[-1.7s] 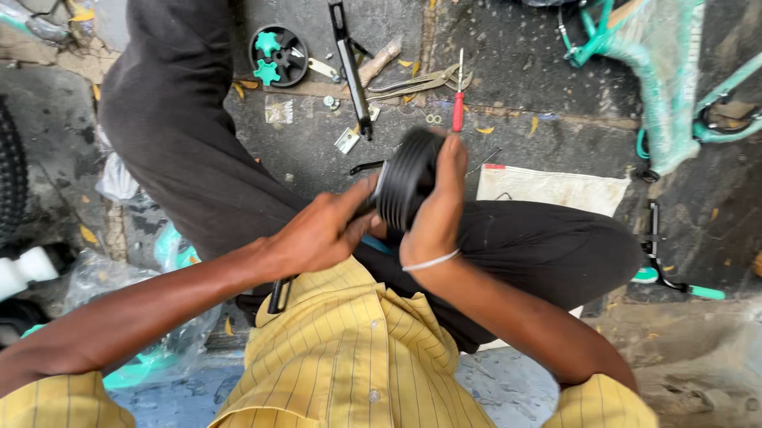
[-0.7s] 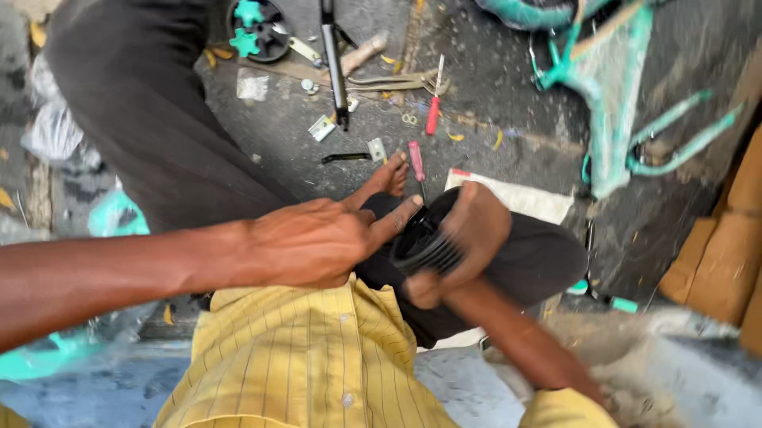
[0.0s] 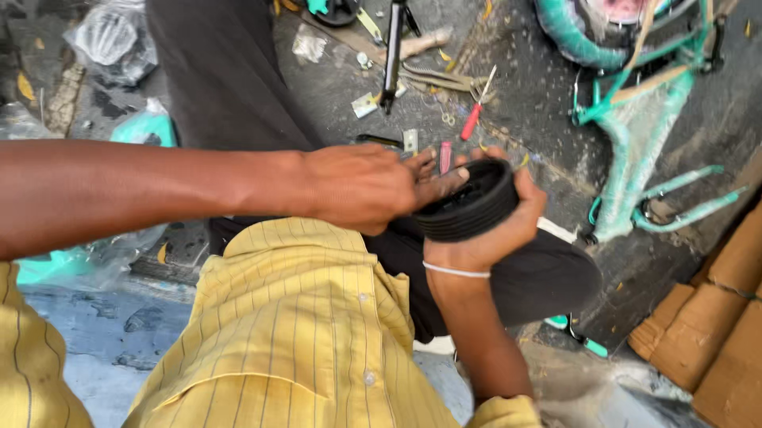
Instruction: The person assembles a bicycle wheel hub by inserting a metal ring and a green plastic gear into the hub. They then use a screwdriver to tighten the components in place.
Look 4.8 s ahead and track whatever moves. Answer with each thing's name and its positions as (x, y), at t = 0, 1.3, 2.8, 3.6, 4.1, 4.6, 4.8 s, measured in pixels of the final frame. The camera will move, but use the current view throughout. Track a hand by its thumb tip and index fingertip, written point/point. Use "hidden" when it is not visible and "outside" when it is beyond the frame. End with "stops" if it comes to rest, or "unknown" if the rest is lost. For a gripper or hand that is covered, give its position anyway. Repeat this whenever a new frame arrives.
black plastic training wheel: (467, 200) (453, 83) (443, 110) (394, 122) (415, 148) (414, 156) (410, 151)
black metal wheel bracket: hidden (348, 171) (325, 207) (295, 225) hidden hidden hidden
left hand: (387, 209)/(464, 174) (454, 127)/(452, 87) (438, 171)/(440, 122) (361, 139)/(383, 142) (406, 206)/(400, 171) (410, 217)/(392, 160) (408, 209)/(392, 165)
right hand: (524, 196)/(496, 156) (491, 93)/(496, 91) (533, 104)/(535, 97) (475, 97)/(479, 97) (462, 159)/(461, 139) (435, 169)/(433, 150) (446, 169)/(451, 145)

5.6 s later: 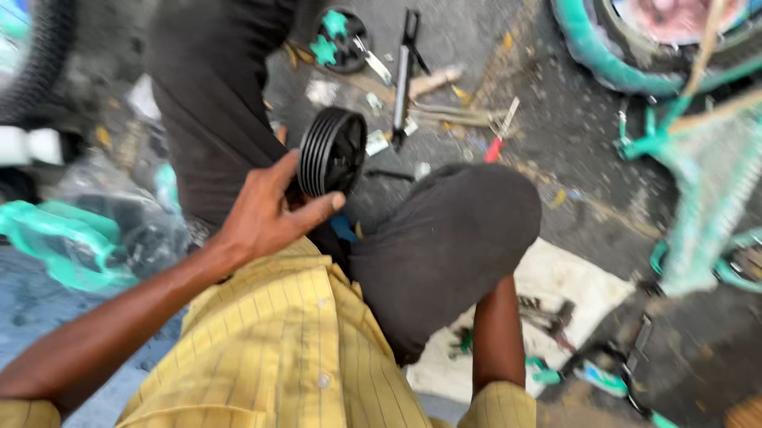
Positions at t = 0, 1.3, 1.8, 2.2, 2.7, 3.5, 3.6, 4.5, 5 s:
black plastic training wheel: (333, 155) (296, 190) (269, 190) (257, 179) (263, 176) (272, 172) (285, 185) (284, 188) (286, 198)
small red-handled screwdriver: (500, 136) (449, 255) (368, 257) (364, 271) (327, 271) (310, 252) (319, 240) (381, 280) (371, 278)
small metal ring washer: hidden (304, 198) (285, 192) (270, 187) (269, 180) (280, 178) (281, 179) (289, 195) (293, 206)
left hand: (334, 201)/(310, 182) (282, 187)/(288, 196) (263, 199)/(276, 182) (252, 192)/(265, 175) (244, 179)/(252, 180) (262, 184)/(267, 181) (284, 206)/(289, 196) (270, 201)/(287, 169) (279, 193)/(293, 182)
right hand: (483, 152)/(492, 151) (419, 250)/(425, 236) (339, 271)/(352, 241) (345, 288)/(355, 263) (314, 288)/(322, 266) (294, 265)/(304, 240) (305, 252)/(315, 226) (358, 289)/(372, 265) (354, 289)/(365, 265)

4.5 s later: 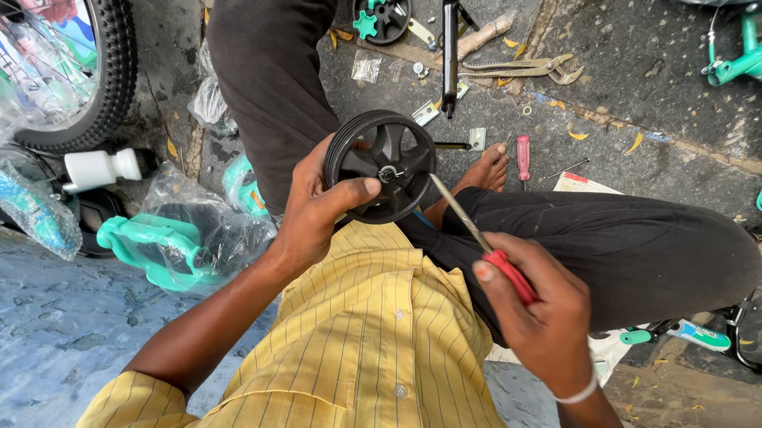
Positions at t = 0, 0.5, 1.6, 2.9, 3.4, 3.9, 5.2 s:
black plastic training wheel: (381, 168) (386, 177) (389, 178) (384, 173) (397, 181) (396, 182) (398, 196)
small red-handled screwdriver: (489, 251) (483, 251) (442, 259) (434, 267) (450, 269) (446, 269) (455, 252)
small metal ring washer: (387, 174) (394, 185) (396, 185) (389, 178) (406, 188) (403, 188) (397, 202)
left hand: (371, 184)/(377, 147) (381, 174)/(387, 160) (380, 160)/(392, 159) (369, 154)/(381, 161) (393, 173)/(391, 173) (391, 175)/(393, 174) (394, 170)/(411, 174)
right hand: (479, 263)/(487, 236) (476, 264)/(484, 237) (439, 270)/(444, 241) (424, 282)/(432, 244) (456, 276)/(437, 249) (438, 286)/(443, 242) (483, 286)/(469, 246)

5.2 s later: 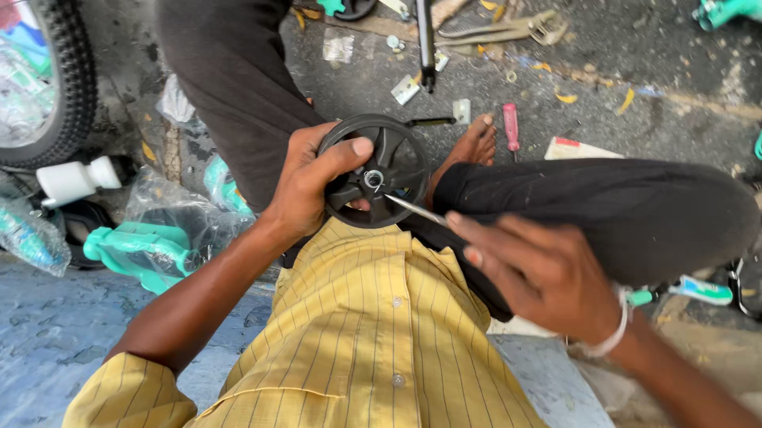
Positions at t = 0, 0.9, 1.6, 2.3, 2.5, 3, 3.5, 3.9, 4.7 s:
black plastic training wheel: (374, 172) (379, 167) (365, 148) (374, 164) (363, 159) (361, 132) (366, 139) stops
small red-handled screwdriver: (438, 221) (429, 241) (428, 232) (407, 222) (413, 214) (434, 232) (446, 222) (442, 188) (445, 221)
small metal ring washer: (374, 178) (381, 172) (369, 151) (377, 166) (367, 162) (375, 141) (376, 150) stops
left hand: (365, 145)/(386, 149) (365, 142)/(382, 153) (351, 123)/(368, 139) (356, 134)/(375, 150) (350, 130)/(369, 143) (353, 128)/(351, 129) (357, 139)/(354, 130) (352, 133)/(361, 131) (354, 137)/(358, 136)
right hand: (471, 252)/(451, 213) (431, 259)/(434, 223) (417, 243)/(424, 209) (419, 239)/(424, 204) (430, 233)/(431, 195) (425, 261)/(418, 217) (408, 253)/(410, 203) (421, 224)/(419, 176) (414, 256)/(413, 211)

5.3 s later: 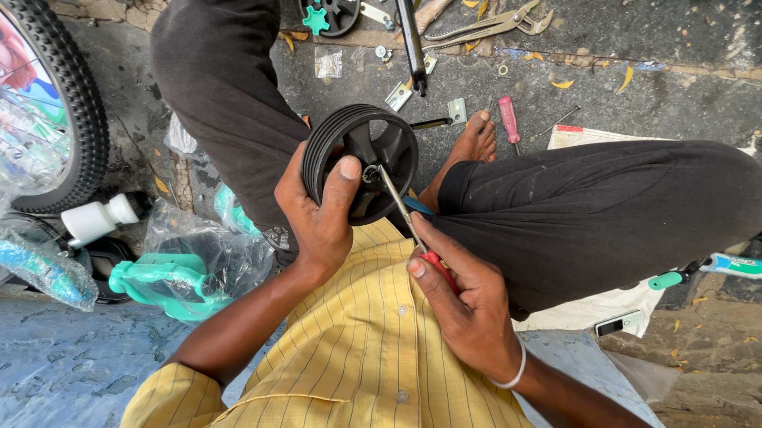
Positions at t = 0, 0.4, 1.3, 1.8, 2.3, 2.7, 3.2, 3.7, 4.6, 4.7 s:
black plastic training wheel: (361, 164) (371, 167) (400, 215) (415, 219) (349, 169) (299, 168) (253, 169) (272, 109) (348, 177) (348, 176)
black metal wheel bracket: hidden hidden (258, 250) (266, 239) (280, 253) (289, 263) (274, 260) (310, 214) hidden hidden
small red-handled screwdriver: (424, 250) (441, 232) (445, 262) (431, 266) (481, 106) (494, 63) (489, 54) stops
long pink-handled screwdriver: (511, 126) (511, 126) (511, 126) (511, 126) (511, 126) (511, 126) (511, 126) (523, 124) (591, 112) (598, 111)
small metal ring washer: (370, 174) (372, 174) (400, 226) (418, 235) (348, 171) (303, 169) (289, 142) (272, 111) (357, 188) (357, 189)
left hand: (345, 161)/(349, 158) (347, 146)/(370, 144) (394, 187)/(422, 186) (414, 206)/(428, 196) (327, 140)/(341, 151) (281, 147)/(299, 154) (235, 156)/(253, 167) (230, 132)/(252, 141) (318, 169)/(354, 140) (320, 169)/(356, 142)
right hand: (413, 267)/(416, 218) (442, 248)/(431, 201) (528, 279)/(498, 238) (529, 284)/(493, 243) (591, 116)/(595, 109) (468, 72)/(470, 86) (546, 241)/(554, 239) (530, 163)/(535, 159) unknown

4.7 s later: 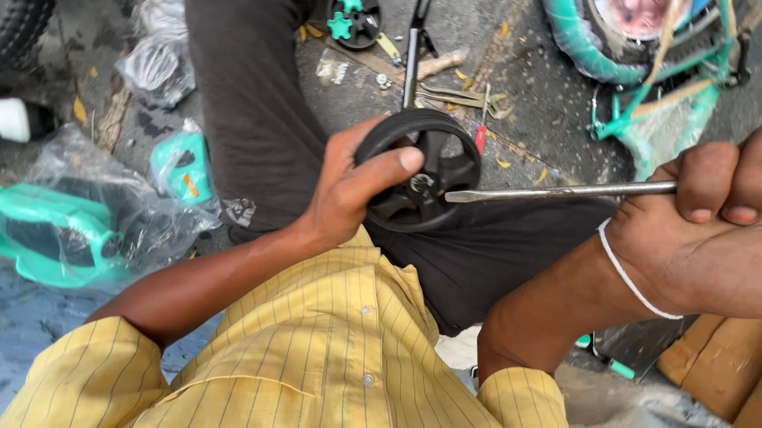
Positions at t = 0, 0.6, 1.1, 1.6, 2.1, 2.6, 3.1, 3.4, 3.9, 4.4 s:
black plastic training wheel: (418, 170) (415, 169) (377, 126) (371, 139) (385, 172) (394, 173) (393, 165) (399, 171) (410, 176) (401, 173)
black metal wheel bracket: hidden hidden (299, 232) (278, 220) (255, 208) (232, 196) (245, 202) (241, 204) (246, 206) (268, 219)
long pink-handled screwdriver: (619, 189) (627, 182) outside (482, 301) (473, 218) (460, 218) (450, 230) (463, 227) (484, 217) (468, 208)
small metal ring washer: (420, 183) (417, 180) (381, 131) (374, 145) (387, 180) (397, 187) (395, 178) (400, 184) (411, 192) (405, 187)
left hand: (407, 154)/(428, 146) (404, 151)/(421, 153) (372, 98)/(393, 107) (376, 108)/(385, 125) (392, 138)/(404, 158) (402, 161)/(404, 165) (389, 143)/(392, 158) (401, 151)/(392, 170) (414, 157)/(409, 174) (401, 160)/(410, 161)
right hand: outside outside outside (567, 212)/(555, 186) (531, 232)/(544, 222) (520, 236)/(539, 229) (511, 237)/(520, 238) (552, 251)/(575, 248) (567, 239)/(605, 247) (545, 230)/(576, 245)

